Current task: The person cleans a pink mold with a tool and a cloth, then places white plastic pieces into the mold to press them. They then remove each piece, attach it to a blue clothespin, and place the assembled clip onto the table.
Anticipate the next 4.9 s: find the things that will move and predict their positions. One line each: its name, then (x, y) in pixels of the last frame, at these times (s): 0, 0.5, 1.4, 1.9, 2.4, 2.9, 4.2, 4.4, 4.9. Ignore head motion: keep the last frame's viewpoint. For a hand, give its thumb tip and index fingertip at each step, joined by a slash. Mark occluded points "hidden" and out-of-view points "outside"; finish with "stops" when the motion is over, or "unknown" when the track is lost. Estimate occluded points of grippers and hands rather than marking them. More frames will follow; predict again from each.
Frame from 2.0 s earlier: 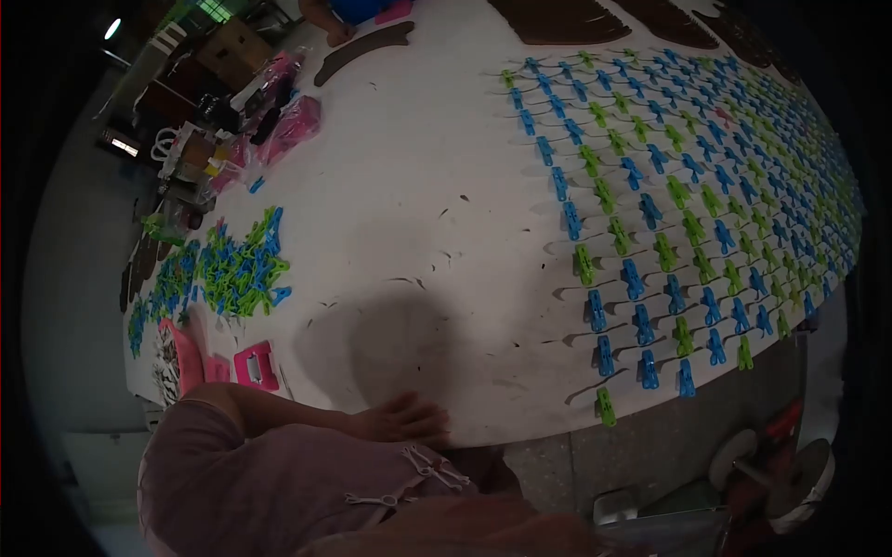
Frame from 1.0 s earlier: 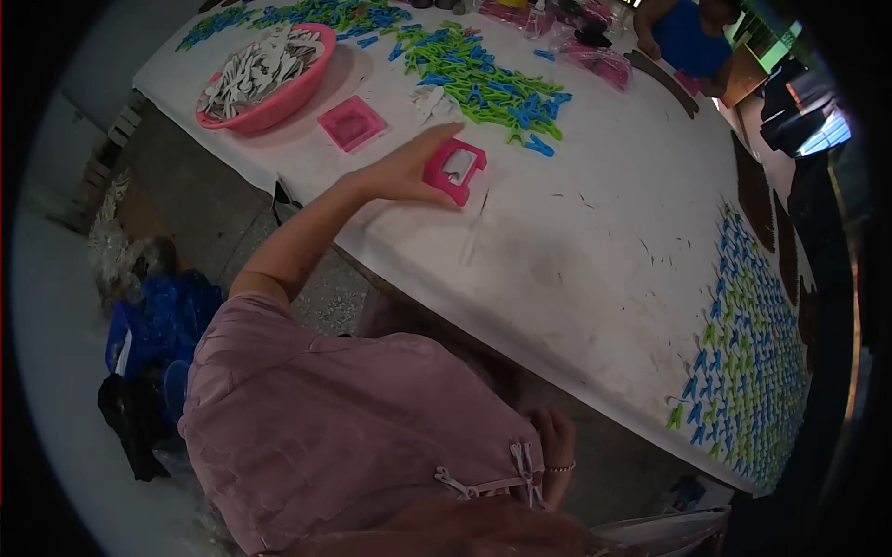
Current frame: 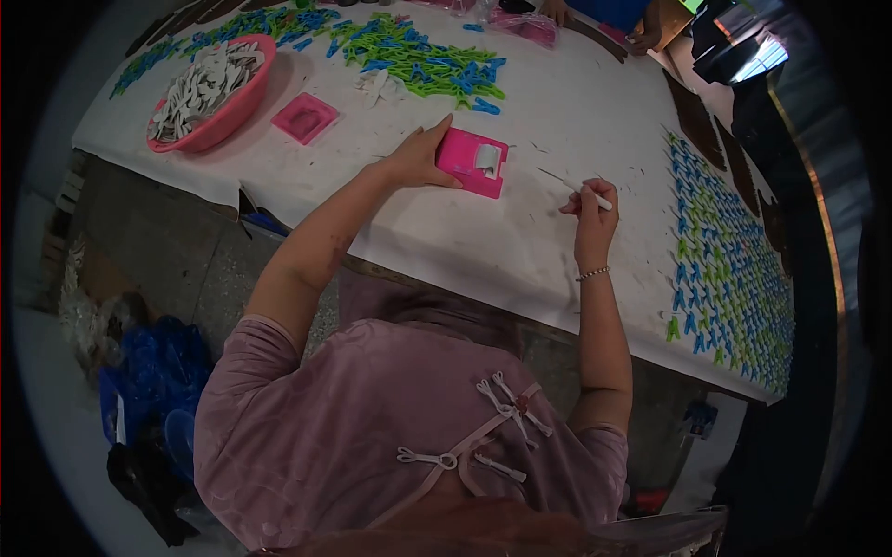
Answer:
pink mold with gray roller: (471, 162) (488, 171) (486, 182) stops
white-handled needle tool: (584, 191) (554, 162) (567, 174) (574, 183) (569, 188) stops
left hand: (458, 187)/(449, 115) (489, 179)/(488, 129) (492, 177)/(499, 132) stops
right hand: (578, 187)/(578, 183) (558, 155)/(552, 149) (572, 161)/(565, 152) (562, 167)/(563, 162) (553, 166)/(560, 169) (553, 164)/(559, 167) (562, 167)/(568, 174) stops

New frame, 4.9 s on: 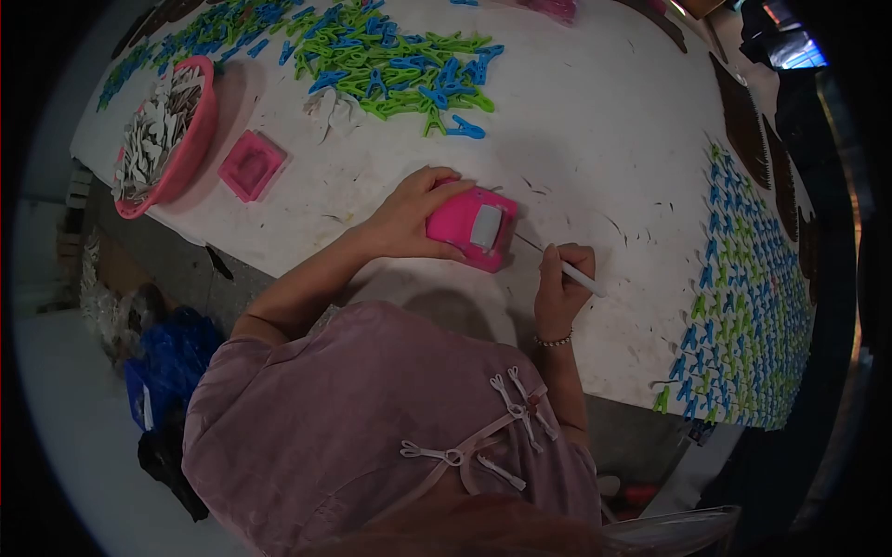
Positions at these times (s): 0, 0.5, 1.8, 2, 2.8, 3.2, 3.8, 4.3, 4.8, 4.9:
right hand: (549, 247)/(555, 258) (549, 245)/(555, 256) (551, 250)/(558, 261) (551, 249)/(557, 257) (528, 245)/(537, 253) (535, 240)/(544, 251) stops

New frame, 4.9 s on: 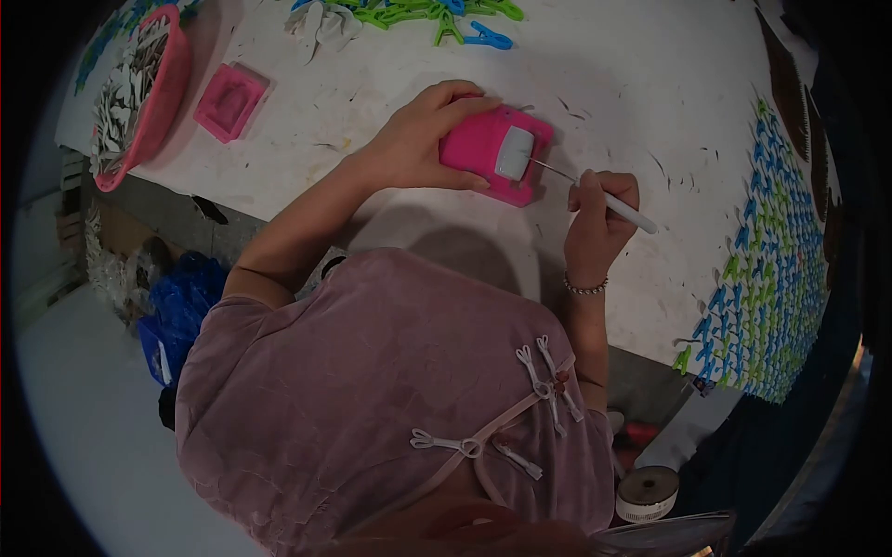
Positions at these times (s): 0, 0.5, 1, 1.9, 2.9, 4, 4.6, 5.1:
white-handled needle tool: (605, 198) (611, 198) (610, 191) (600, 193) (583, 210) (552, 189) (579, 193) (584, 196)
right hand: (582, 172)/(589, 186) (584, 169)/(592, 185) (587, 165)/(593, 182) (581, 168)/(586, 186) (558, 181)/(566, 194) (528, 167)/(534, 180) (557, 167)/(564, 183) (564, 170)/(571, 190)

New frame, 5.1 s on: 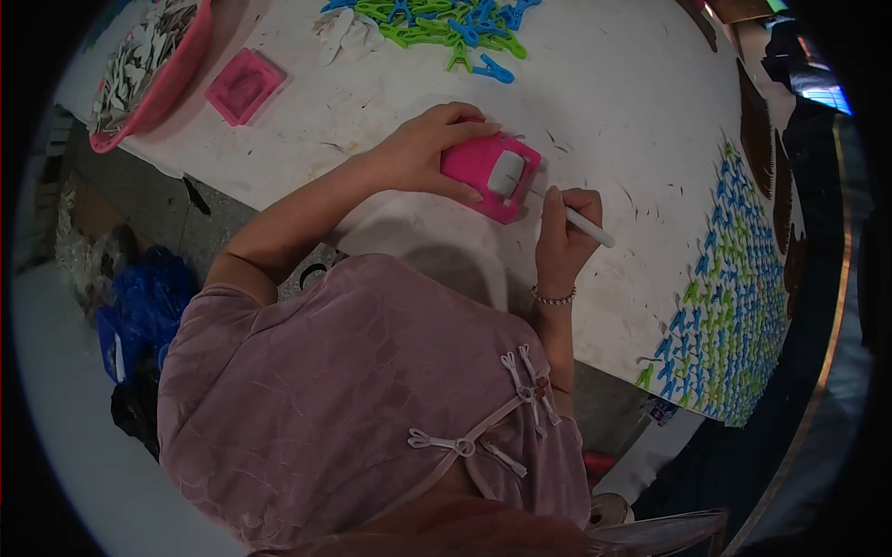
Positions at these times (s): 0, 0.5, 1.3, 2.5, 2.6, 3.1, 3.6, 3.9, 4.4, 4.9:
white-handled needle tool: (567, 213) (582, 217) (582, 214) (590, 215) (581, 211) (555, 245) (537, 247) stops
right hand: (552, 190)/(556, 207) (561, 192)/(564, 210) (566, 192)/(569, 209) (573, 191)/(574, 207) (570, 190)/(571, 206) (545, 224)/(548, 210) (521, 226)/(523, 217) (520, 227)/(527, 211) stops

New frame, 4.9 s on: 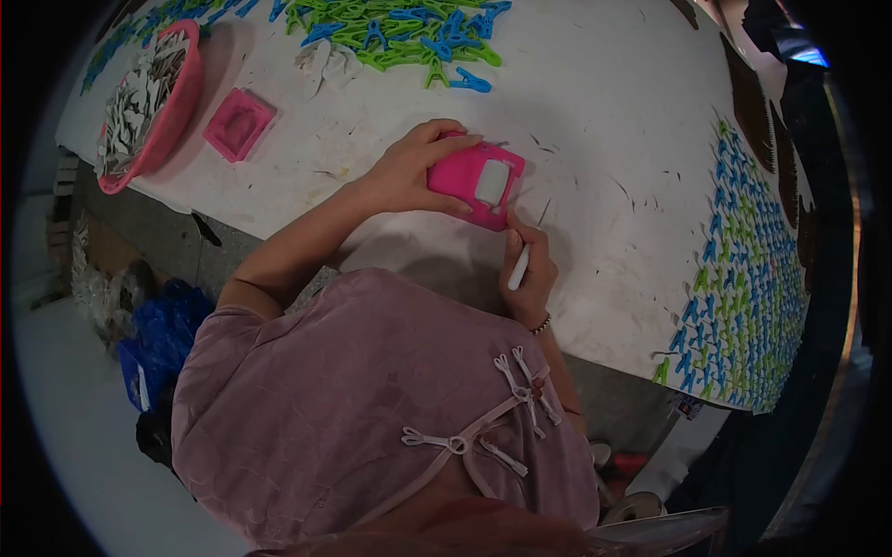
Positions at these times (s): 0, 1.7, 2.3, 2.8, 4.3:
white-handled needle tool: (527, 251) (527, 251) (524, 251) (587, 247) (583, 205)
right hand: (508, 231)/(513, 215) (507, 233)/(513, 214) (505, 235)/(512, 216) (579, 233)/(576, 209) (571, 185)/(574, 203)

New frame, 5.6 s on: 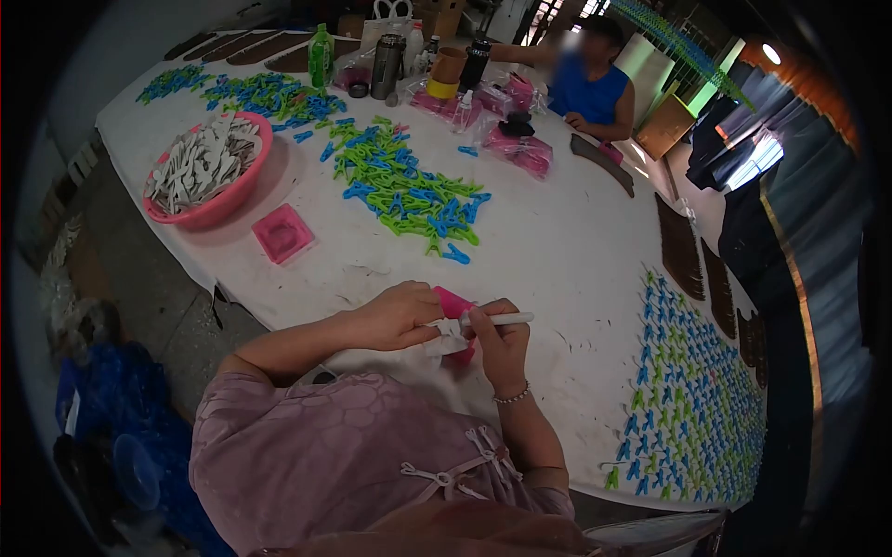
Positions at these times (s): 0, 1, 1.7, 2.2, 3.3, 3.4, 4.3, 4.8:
white-handled needle tool: (493, 320) (511, 333) (526, 335) (521, 334) (537, 336) (535, 336) (528, 337) (515, 336)
crumpled white cloth: (446, 337) (365, 235) stops
left hand: (432, 335)/(444, 323) (428, 348)/(446, 274) (430, 344)/(444, 278) (433, 349)/(453, 281) unknown
right hand: (470, 311)/(470, 316) (503, 326)/(505, 330) (512, 322)/(514, 331) (509, 323)/(511, 334) (530, 321)/(530, 330) (526, 322)/(526, 331) (518, 324)/(519, 334) (502, 325)/(505, 336)

